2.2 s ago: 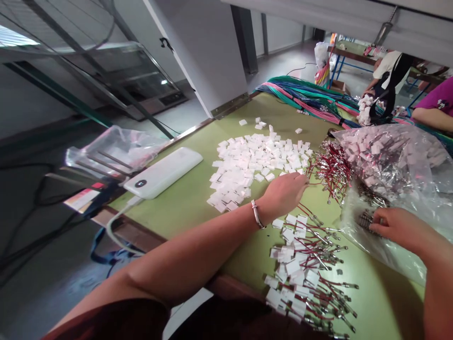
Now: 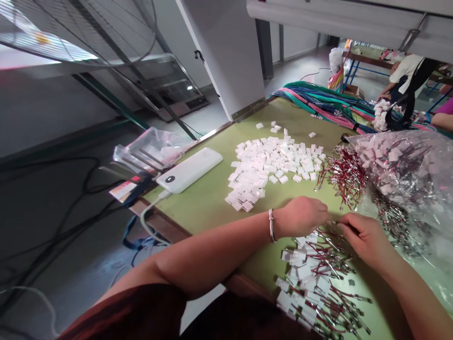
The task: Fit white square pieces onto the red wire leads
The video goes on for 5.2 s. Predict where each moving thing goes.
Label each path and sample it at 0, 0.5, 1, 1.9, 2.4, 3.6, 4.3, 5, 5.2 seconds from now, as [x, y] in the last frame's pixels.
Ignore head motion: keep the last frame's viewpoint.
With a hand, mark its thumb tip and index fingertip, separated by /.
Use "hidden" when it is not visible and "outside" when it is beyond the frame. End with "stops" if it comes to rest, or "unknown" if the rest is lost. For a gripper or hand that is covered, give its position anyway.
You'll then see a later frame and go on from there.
red wire lead: [331, 222] [320, 215] [315, 212] hidden hidden hidden hidden hidden hidden
red wire lead: hidden hidden hidden [315, 172] [340, 203] [304, 171] [330, 208] [333, 219] [332, 215]
left hand: [323, 220]/[325, 224] [326, 192]/[326, 188] unknown
right hand: [340, 224]/[339, 233] [336, 220]/[332, 221] [364, 210]/[360, 210] [360, 214]/[357, 215] [355, 208]/[351, 203] [368, 217]/[368, 221] [341, 214]/[337, 213] [337, 221]/[338, 229] [337, 218]/[337, 225]

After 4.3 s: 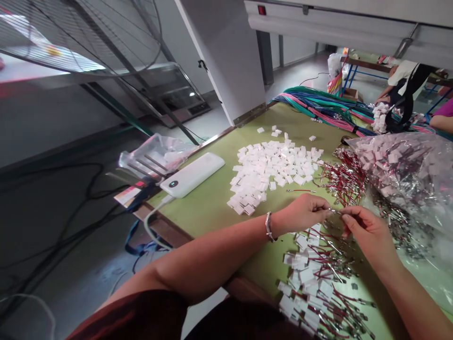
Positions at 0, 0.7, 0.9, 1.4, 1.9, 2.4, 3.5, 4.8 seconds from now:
red wire lead: [331, 211] [334, 221] [334, 218] hidden hidden hidden hidden hidden
red wire lead: hidden hidden hidden [320, 198] [331, 213] [332, 226] hidden hidden
red wire lead: hidden hidden hidden hidden hidden hidden [318, 192] [324, 216]
left hand: [331, 214]/[327, 221] [329, 220]/[327, 228] [329, 216]/[330, 221] [325, 197]/[323, 207] [332, 213]/[328, 221] [322, 225]/[321, 231] [322, 193]/[325, 197] [322, 189]/[325, 186]
right hand: [342, 216]/[338, 215] [339, 223]/[340, 231] [339, 220]/[339, 227] [377, 226]/[372, 225] [350, 217]/[347, 218] [338, 230]/[339, 241] [378, 209]/[375, 209] [338, 223]/[335, 228]

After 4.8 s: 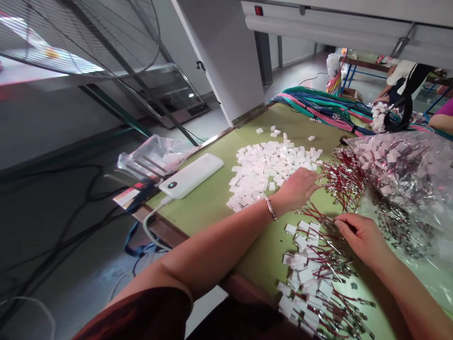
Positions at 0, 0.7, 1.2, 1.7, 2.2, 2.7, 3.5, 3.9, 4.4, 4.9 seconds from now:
red wire lead: hidden [317, 195] [326, 218] [321, 195] [320, 197] [324, 207] [337, 219] hidden hidden hidden
left hand: [322, 189]/[325, 186] [313, 192]/[314, 196] [324, 209]/[325, 213] [324, 188]/[327, 201] [324, 198]/[325, 204] [329, 209]/[327, 218] [325, 219]/[328, 222] [324, 219]/[326, 209] [329, 207]/[329, 208] [329, 206]/[325, 216]
right hand: [338, 223]/[334, 228] [351, 216]/[346, 212] [338, 224]/[332, 228] [357, 214]/[352, 213] [379, 212]/[381, 217] [369, 209]/[365, 210] [344, 219]/[339, 225] [345, 207]/[353, 211] [365, 205]/[366, 214] [365, 203]/[366, 212]

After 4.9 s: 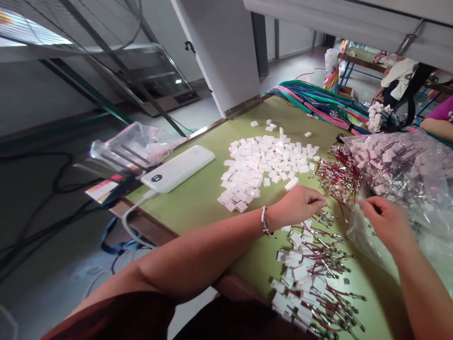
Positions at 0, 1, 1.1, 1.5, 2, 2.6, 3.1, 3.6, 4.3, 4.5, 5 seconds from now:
red wire lead: [323, 199] [324, 205] [324, 209] [319, 191] [312, 180] [330, 208] [327, 215] [331, 210] hidden hidden hidden
red wire lead: hidden hidden hidden hidden hidden hidden hidden hidden [314, 186] [311, 189] [329, 210]
left hand: [324, 204]/[320, 214] [331, 200]/[332, 206] [330, 198]/[331, 206] [322, 189]/[317, 201] [318, 184]/[313, 197] [328, 211]/[326, 218] [324, 213]/[321, 222] [327, 205]/[331, 208] [317, 188]/[324, 190] [317, 188]/[317, 197] [328, 212]/[326, 222]
right hand: [359, 202]/[359, 210] [322, 222]/[324, 235] [322, 223]/[324, 238] [353, 208]/[349, 212] [371, 206]/[372, 212] [341, 215]/[335, 214] [336, 221]/[331, 225] [338, 215]/[334, 219] [368, 212]/[371, 215] [373, 209]/[375, 215] [339, 217]/[332, 216]

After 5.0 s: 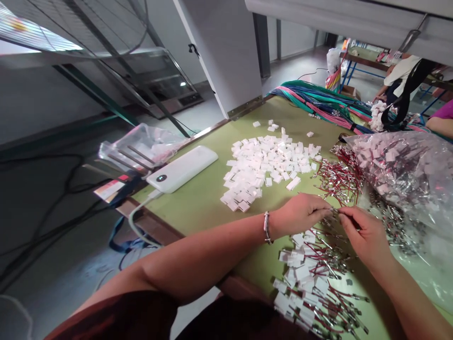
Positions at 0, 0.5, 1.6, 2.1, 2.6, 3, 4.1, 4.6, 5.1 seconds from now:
red wire lead: [331, 210] [330, 215] [331, 222] hidden hidden hidden hidden hidden hidden
red wire lead: hidden hidden hidden [344, 208] [328, 214] [311, 178] [332, 215] [331, 228] hidden
left hand: [331, 212]/[328, 222] [328, 217]/[324, 225] [320, 220]/[320, 226] [325, 215]/[318, 216] [332, 206]/[328, 221] [313, 178]/[314, 190] [331, 215]/[321, 227] [317, 228]/[317, 232] unknown
right hand: [341, 217]/[334, 216] [340, 221]/[333, 223] [339, 223]/[335, 228] [348, 217]/[351, 221] [330, 232]/[334, 241] [372, 212]/[372, 212] [341, 218]/[337, 219] [334, 230]/[336, 241] [346, 196]/[343, 193]

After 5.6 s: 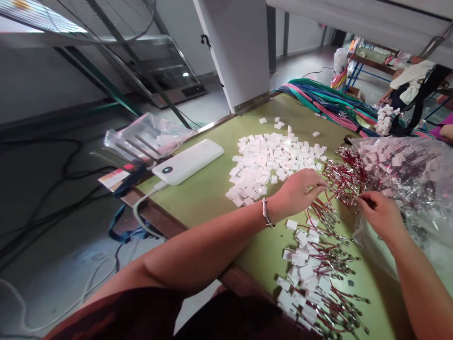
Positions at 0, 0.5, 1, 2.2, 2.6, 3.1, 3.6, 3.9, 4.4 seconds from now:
red wire lead: [320, 186] [317, 179] [322, 185] [332, 195] [329, 195] [324, 193] hidden hidden hidden
left hand: [325, 186]/[327, 190] [312, 182]/[315, 190] [329, 188]/[323, 200] [329, 198]/[312, 203] [327, 197]/[314, 206] [316, 188]/[316, 195] [317, 194]/[308, 204] [314, 199]/[306, 209] [321, 197]/[324, 203]
right hand: [355, 199]/[355, 201] [332, 200]/[335, 211] [334, 205]/[334, 212] [343, 201]/[340, 200] [336, 201]/[333, 205] [330, 200]/[327, 205] [323, 216]/[323, 222] [328, 212]/[329, 217] [377, 200]/[377, 206]

